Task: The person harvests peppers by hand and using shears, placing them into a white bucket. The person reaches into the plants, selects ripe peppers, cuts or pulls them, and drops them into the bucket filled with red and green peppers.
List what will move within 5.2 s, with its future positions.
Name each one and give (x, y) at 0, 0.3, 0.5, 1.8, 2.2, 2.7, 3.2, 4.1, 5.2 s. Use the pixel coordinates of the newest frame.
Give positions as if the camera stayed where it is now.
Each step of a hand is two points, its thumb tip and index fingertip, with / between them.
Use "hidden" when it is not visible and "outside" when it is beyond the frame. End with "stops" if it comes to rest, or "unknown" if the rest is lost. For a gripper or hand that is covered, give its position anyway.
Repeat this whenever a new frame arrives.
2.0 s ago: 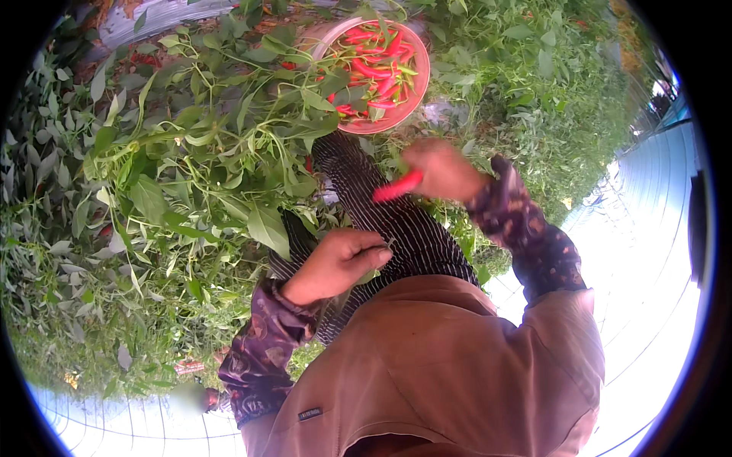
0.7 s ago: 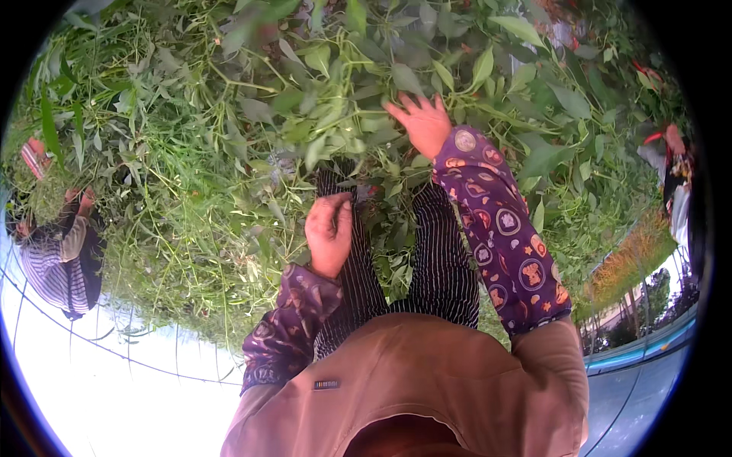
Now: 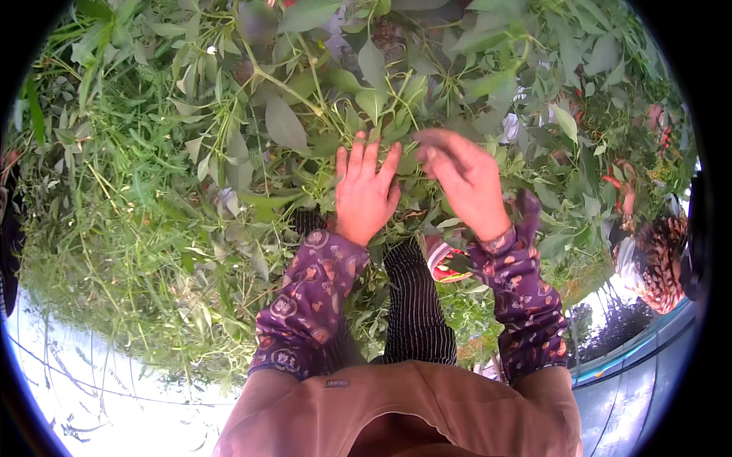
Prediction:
bunch of red and green peppers: hidden hidden hidden hidden (463, 125) (428, 132) (409, 124) hidden (231, 33)
left hand: (394, 181)/(398, 142) (404, 178)/(398, 154) (407, 176)/(398, 157) (391, 175)/(386, 151) (397, 161)/(390, 154) (339, 147)/(348, 132) (315, 113)/(333, 139) (301, 102)/(316, 117) (325, 103)/(339, 107)
right hand: (431, 154)/(421, 135) (336, 47)/(331, 49) (321, 39)/(320, 34) (306, 34)/(306, 14) (440, 48)/(431, 38) (369, 152)/(375, 144) (350, 178)/(353, 169) outside (177, 62)/(214, 26)

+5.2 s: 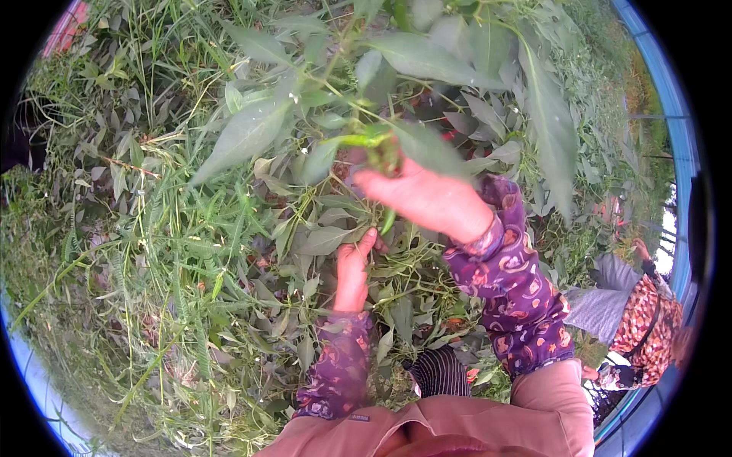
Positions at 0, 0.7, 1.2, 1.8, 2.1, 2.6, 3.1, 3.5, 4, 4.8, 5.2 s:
bunch of red and green peppers: (385, 171) (456, 93) (565, 269) hidden hidden hidden hidden hidden hidden hidden hidden
orange-green pepper: hidden hidden hidden hidden hidden hidden hidden hidden outside (556, 184) (520, 187)
left hand: (372, 228)/(378, 233) (377, 232)/(380, 238) (370, 232)/(376, 246) (338, 216)/(344, 225) (341, 218)/(346, 227) (362, 229)/(363, 244) (400, 228)/(397, 231) (404, 230)/(401, 234) (400, 226)/(400, 228) (352, 264)/(348, 252) (472, 44)/(470, 33)
right hand: (355, 172)/(366, 159) (463, 19)/(453, 24) (583, 249)/(575, 248) (459, 388)/(462, 395) (465, 388)/(466, 393) (456, 319)/(453, 315) (369, 25)/(371, 7) outside unknown

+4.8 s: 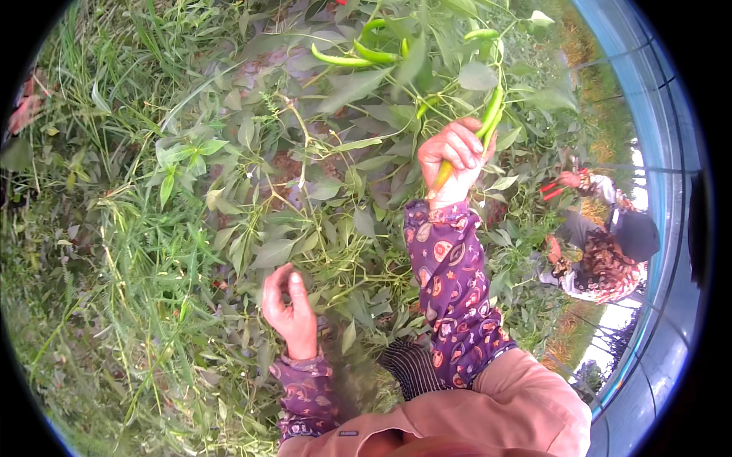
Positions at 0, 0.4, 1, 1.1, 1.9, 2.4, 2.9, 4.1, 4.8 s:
orange-green pepper: (445, 171) (411, 183) (404, 178) (399, 181) (386, 198) (376, 207) (376, 197) hidden (397, 281)
bunch of green peppers: hidden hidden (371, 230) (384, 235) (337, 165) (372, 146) (318, 223) (315, 241) (330, 342)
left hand: (294, 274)/(289, 266) (357, 74)/(355, 64) (414, 197)/(402, 192) (409, 234)/(397, 221) (366, 129)/(360, 134) (418, 112)/(391, 102) (325, 168)/(312, 141) (325, 220)/(311, 203) (326, 313)/(321, 304)
right hand: (499, 134)/(484, 125) (466, 134)/(451, 128) (448, 135)/(436, 131) (443, 135)/(432, 130) (430, 140)/(412, 138) (404, 141)/(379, 145) (396, 137)/(393, 150) (357, 179)/(348, 179) (380, 226)/(359, 222)

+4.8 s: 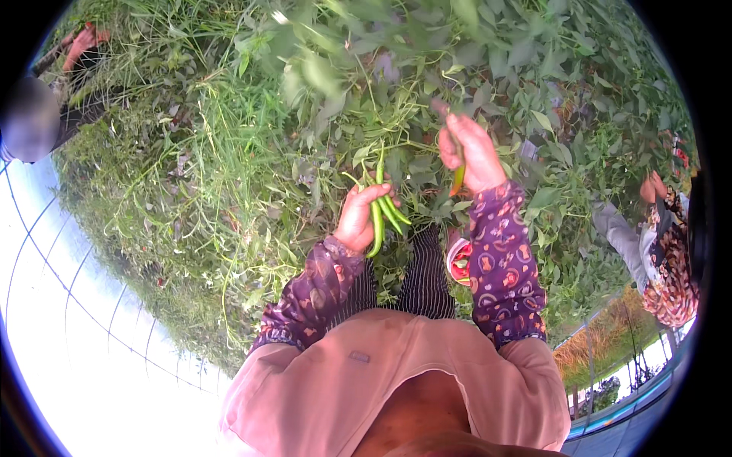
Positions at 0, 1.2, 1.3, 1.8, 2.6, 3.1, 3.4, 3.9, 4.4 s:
white bucket of peppers: (461, 260) (461, 260) (461, 260) (465, 261) (476, 259) (496, 251) stops
bunch of green peppers: (382, 214) (449, 261) (464, 269) hidden hidden hidden hidden hidden hidden
left hand: (386, 186)/(386, 177) (427, 266)/(428, 246) (410, 258)/(410, 244) (357, 237)/(361, 232) (357, 231)/(359, 226) (356, 228)/(356, 221) (355, 228)/(356, 223) (359, 229)/(359, 222) (362, 230)/(362, 223)
right hand: (451, 118)/(436, 108) (440, 267)/(448, 251) (459, 260)/(467, 255) (472, 259)/(490, 263) (470, 263)/(479, 264) (515, 238)/(512, 233) (488, 130)/(502, 129) (423, 136)/(437, 119) (395, 175)/(398, 162)

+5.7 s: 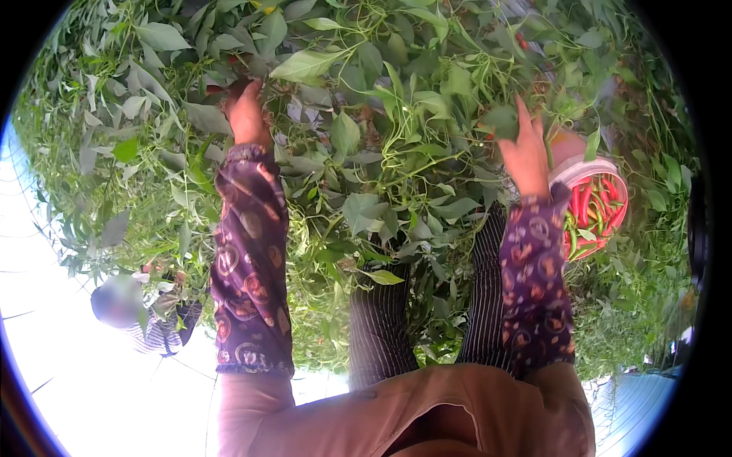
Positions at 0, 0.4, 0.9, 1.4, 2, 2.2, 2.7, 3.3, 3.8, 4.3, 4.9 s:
red pepper: hidden hidden hidden hidden (378, 183) (407, 176) hidden hidden hidden hidden hidden
bunch of red peppers: hidden hidden hidden hidden hidden hidden hidden hidden hidden (304, 44) (350, 35)
left hand: (255, 81)/(253, 76) (335, 124)/(325, 110) (367, 149)/(350, 126) (359, 169)/(363, 145) (396, 180)/(401, 166) (396, 177)/(401, 164) (433, 175)/(419, 138) (421, 166)/(403, 136) (418, 173)/(393, 143) (415, 178)/(387, 140) (411, 176)/(385, 141)
right hand: (504, 129)/(520, 101) (409, 161)/(405, 141) (363, 123)/(354, 101) (371, 154)/(373, 147) (370, 206)/(362, 186) (382, 160)/(392, 157) (407, 216)/(400, 197) (306, 230)/(318, 220) (280, 46)/(281, 44) (254, 16)/(255, 20) (307, 37)/(321, 39)

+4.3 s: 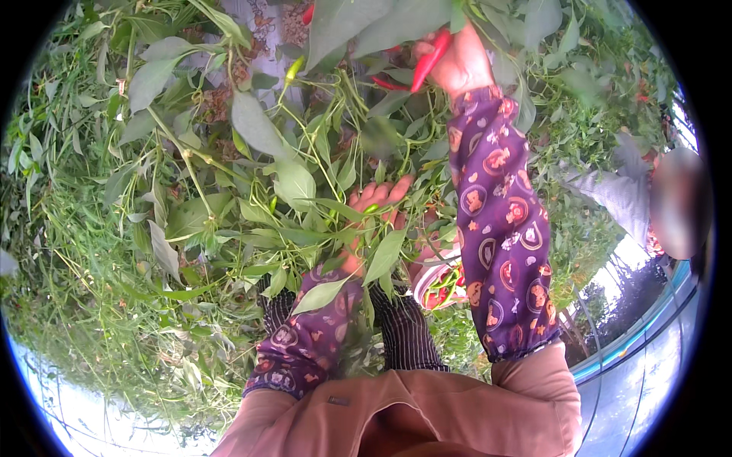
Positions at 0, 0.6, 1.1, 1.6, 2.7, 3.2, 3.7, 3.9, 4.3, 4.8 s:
bunch of red peppers: (430, 59) (491, 111) (473, 253) hidden (355, 24) (457, 104) (342, 58) (350, 33) (350, 35) (347, 53)
left hand: (398, 216)/(408, 175) (397, 213)/(405, 175) (362, 197)/(381, 186) (359, 203)/(384, 191) (357, 211)/(393, 182) (378, 201)/(407, 182) (360, 222)/(380, 206) (355, 231)/(373, 211) (363, 220)/(382, 199) (369, 215)/(387, 195)
right hand: (448, 10)/(437, 8) (465, 73)/(458, 80) (463, 223)/(442, 208) (395, 246)/(396, 235) outside (437, 35)/(420, 37) (341, 35)/(344, 28) outside outside outside

